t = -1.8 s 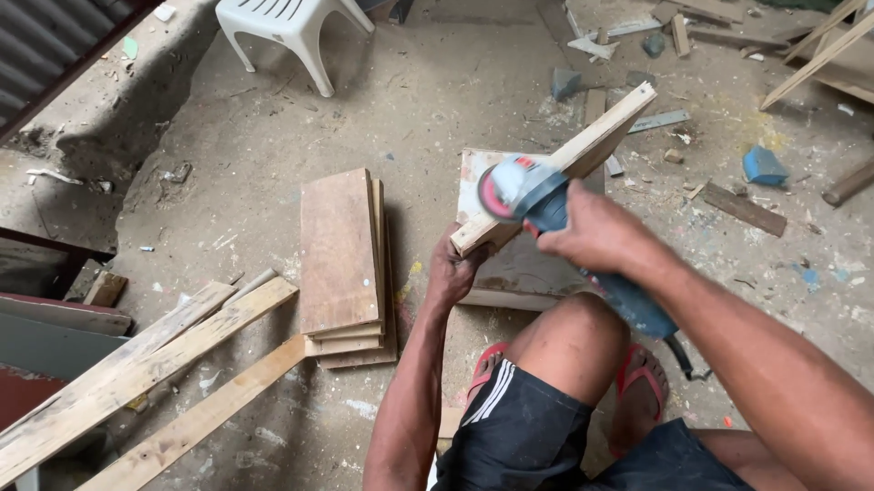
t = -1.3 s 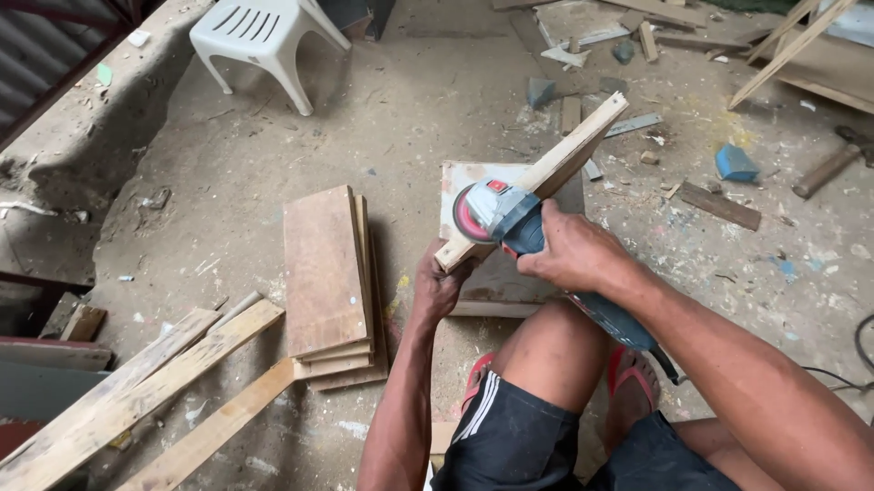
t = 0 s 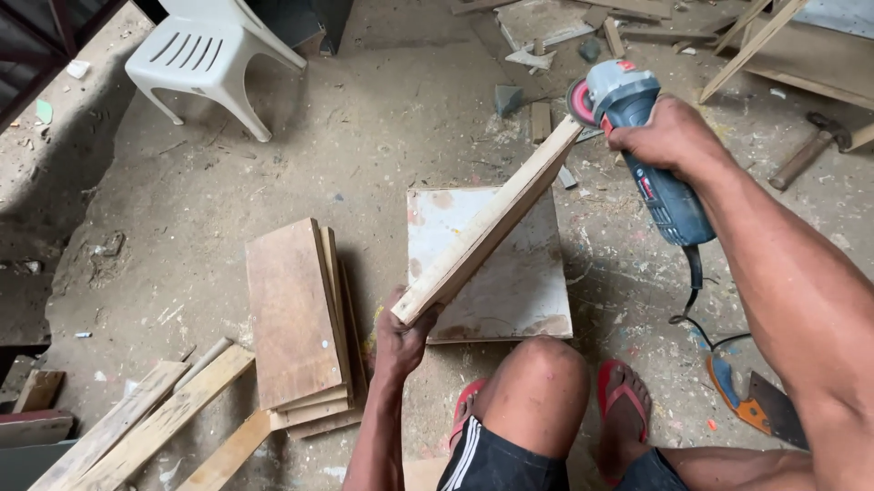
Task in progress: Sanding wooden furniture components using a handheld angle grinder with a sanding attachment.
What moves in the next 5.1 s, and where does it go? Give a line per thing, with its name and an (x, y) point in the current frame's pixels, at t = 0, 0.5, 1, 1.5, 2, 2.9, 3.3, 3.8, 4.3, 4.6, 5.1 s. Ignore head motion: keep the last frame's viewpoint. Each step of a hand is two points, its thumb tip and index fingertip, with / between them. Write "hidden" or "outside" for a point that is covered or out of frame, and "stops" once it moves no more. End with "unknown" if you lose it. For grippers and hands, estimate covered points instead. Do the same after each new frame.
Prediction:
blue angle grinder with red sanding disc: (649, 150) (578, 226) (529, 311) (627, 328) (549, 405) (677, 208) (707, 196) (687, 219) (582, 347) (605, 327) (535, 317)
wood-framed plywood panel: (492, 225) (480, 237) (495, 235) (503, 286) (510, 266) (509, 262) (512, 253) (516, 263) (503, 271) (499, 284) (477, 263)
left hand: (436, 311)/(429, 290) (443, 311)/(425, 304) (448, 324)/(430, 322) (447, 367)/(448, 357) (461, 372)/(456, 350) (462, 354)/(451, 352) (466, 353)/(456, 350) (456, 357)/(457, 352) (457, 366)/(458, 362) (456, 360)/(452, 361) (416, 341)/(417, 336)
right hand: (616, 146)/(635, 141) (549, 236)/(572, 201) (498, 339)/(525, 287) (592, 336)/(612, 299) (535, 434)/(555, 382) (649, 212)/(672, 201) (675, 196)/(690, 194) (658, 218)/(682, 209) (562, 367)/(590, 321) (576, 347)/(614, 312) (536, 347)/(550, 300)

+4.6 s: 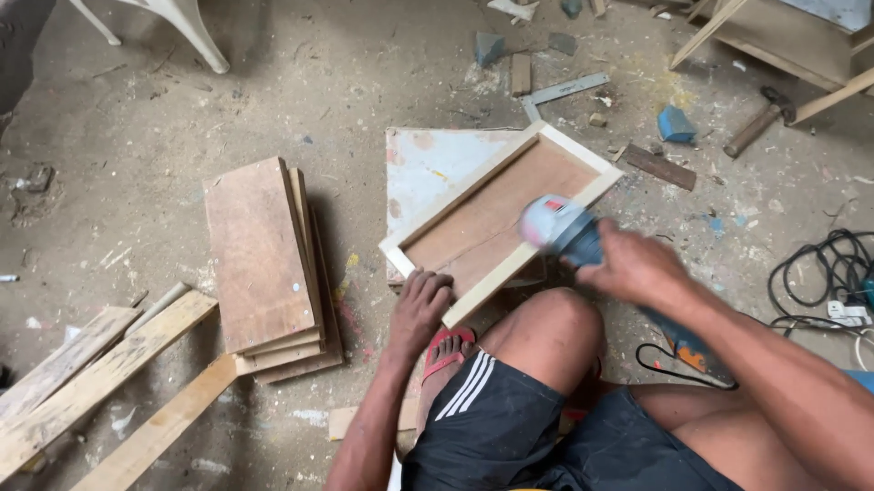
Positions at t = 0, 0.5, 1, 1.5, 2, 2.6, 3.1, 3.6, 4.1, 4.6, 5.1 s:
blue angle grinder with red sanding disc: (601, 259) (532, 253) (623, 218) (759, 245) (794, 284) (775, 283) (779, 275) (763, 276) (763, 267) (769, 258) (770, 254)
wood-framed plywood panel: (498, 221) (475, 202) (470, 204) (493, 190) stops
left hand: (455, 293)/(452, 294) (414, 277)/(415, 272) (407, 284)/(412, 273) (509, 214)/(504, 203) (569, 176)/(558, 183) (550, 173)/(544, 182) (543, 177)/(538, 190) (550, 167)/(549, 180) (560, 176)/(548, 183) (497, 187)/(489, 198) (476, 212)/(470, 228)
right hand: (573, 277)/(610, 246) (532, 281)/(546, 238) (610, 230)/(633, 209) (747, 238)/(746, 234) (799, 279)/(786, 266) (782, 271)/(768, 257) (786, 268)/(773, 254) (773, 266)/(755, 255) (772, 257)/(754, 247) (777, 254)/(765, 240) (784, 249)/(755, 232)

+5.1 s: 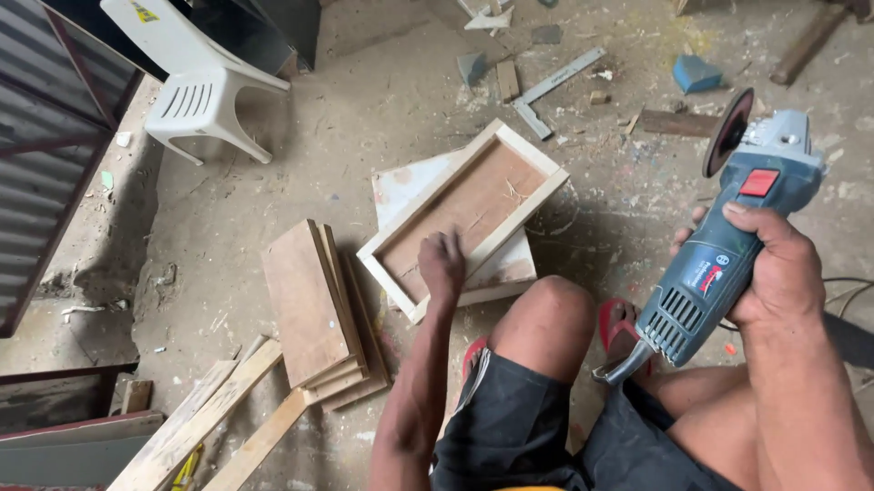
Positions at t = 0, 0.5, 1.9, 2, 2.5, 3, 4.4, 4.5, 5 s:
blue angle grinder with red sanding disc: (735, 225) (767, 217) (618, 203) (568, 228) (448, 282) (454, 281) (442, 281) (471, 256) (539, 172)
wood-framed plywood panel: (463, 218) (458, 224) (404, 188) (406, 188) (409, 181) (399, 195) (386, 190) (387, 198) (384, 190)
left hand: (453, 238)/(453, 253) (461, 255)/(452, 259) (403, 233)/(372, 199) (411, 232)/(380, 204) (415, 227)/(393, 227) (411, 235)/(390, 232) (398, 236)/(380, 230) (399, 237)/(380, 223) (391, 239)/(374, 223)
right hand: (742, 218)/(718, 202) (785, 208)/(763, 184) (590, 240)/(602, 194) (541, 273)/(547, 224) (429, 321)/(465, 261) (430, 319)/(461, 265) (423, 318)/(457, 263) (435, 294)/(472, 243) (508, 195)/(531, 161)

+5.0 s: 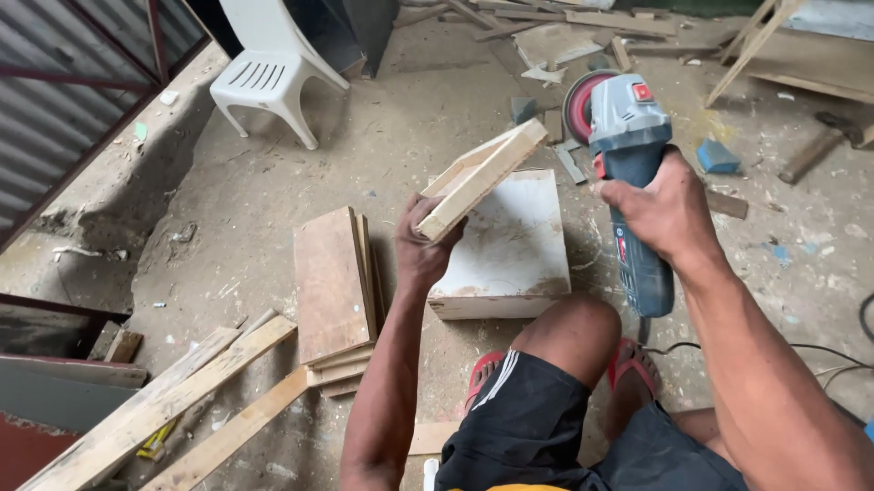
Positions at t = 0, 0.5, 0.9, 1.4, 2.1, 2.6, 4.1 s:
blue angle grinder with red sanding disc: (631, 184) (622, 199) (616, 201) (637, 197) (630, 214) (626, 214) (606, 253)
wood-framed plywood panel: (478, 177) (486, 189) (477, 180) (492, 185) (489, 195) (491, 196) (493, 210)
left hand: (473, 221)/(461, 204) (481, 229)/(468, 204) (472, 223)/(463, 202) (481, 228)/(470, 205) (478, 234)/(466, 209) (487, 235)/(474, 212) (492, 245)/(480, 226)
right hand: (601, 197)/(623, 176) (595, 213)/(606, 181) (583, 221)/(600, 180) (607, 212)/(615, 177) (599, 223)/(610, 193) (602, 237)/(616, 197) (576, 270)/(614, 235)

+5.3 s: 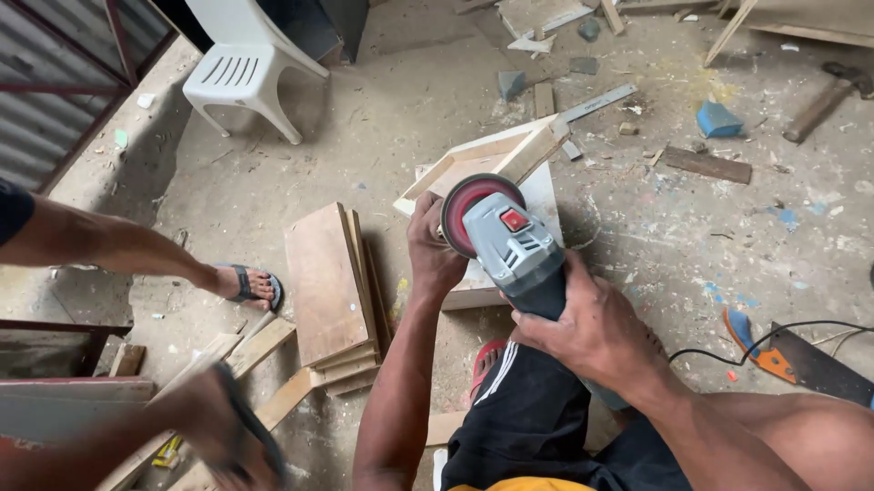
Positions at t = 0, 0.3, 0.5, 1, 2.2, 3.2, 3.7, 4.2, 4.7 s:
blue angle grinder with red sanding disc: (535, 280) (585, 236) (609, 209) (740, 219) (756, 262) (510, 300) (439, 314) (558, 252) (656, 191)
wood-framed plywood panel: (489, 166) (469, 187) (472, 193) (376, 218) (469, 230) (486, 228) (476, 239) (467, 247) (479, 235)
left hand: (488, 224)/(472, 220) (475, 231)/(464, 208) (471, 238)/(458, 213) (392, 267)/(367, 240) (406, 315)/(404, 325) (404, 284)/(384, 266) (400, 300)/(388, 285) (412, 292)/(389, 278) (415, 293)/(395, 282)
right hand: (522, 325)/(547, 274) (559, 264)/(581, 222) (583, 233)/(593, 186) (720, 225)/(729, 201) (755, 244)/(729, 251) (497, 331)/(517, 282) (432, 344)/(449, 293) (537, 268)/(564, 235) (637, 193)/(653, 192)

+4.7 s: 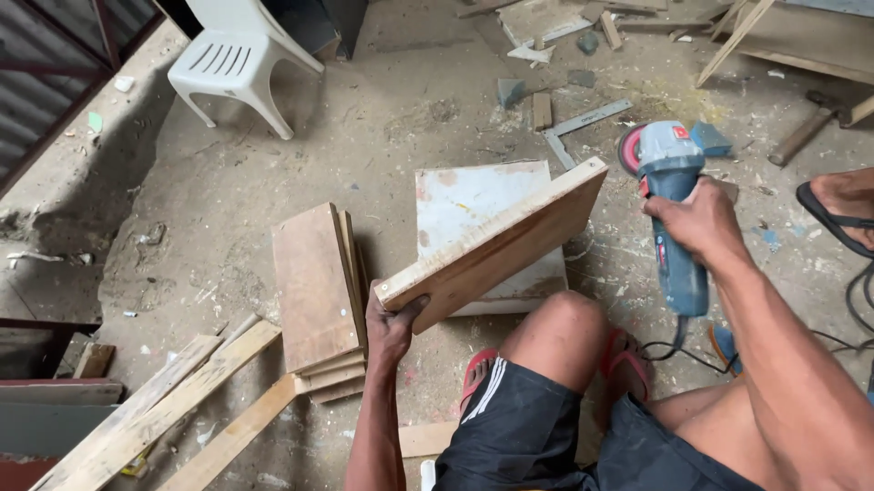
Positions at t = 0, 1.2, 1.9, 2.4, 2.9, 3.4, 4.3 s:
blue angle grinder with red sanding disc: (673, 211) (616, 253) (713, 229) (717, 232) (726, 236) (733, 226) (802, 244)
wood-framed plywood panel: (494, 245) (512, 229) (448, 232) (417, 277) (436, 306) (430, 302) (580, 225)
left hand: (427, 302)/(407, 290) (453, 290)/(436, 284) (361, 249)/(363, 252) (307, 294)/(323, 284) (332, 307)/(342, 299) (349, 302)/(356, 293) (506, 243)/(499, 253)
right hand: (654, 212)/(669, 212) (592, 260)/(617, 237) (702, 214)/(702, 210) (701, 225)/(698, 210) (709, 232)/(709, 221) (716, 227)/(713, 211) (808, 234)/(796, 226)

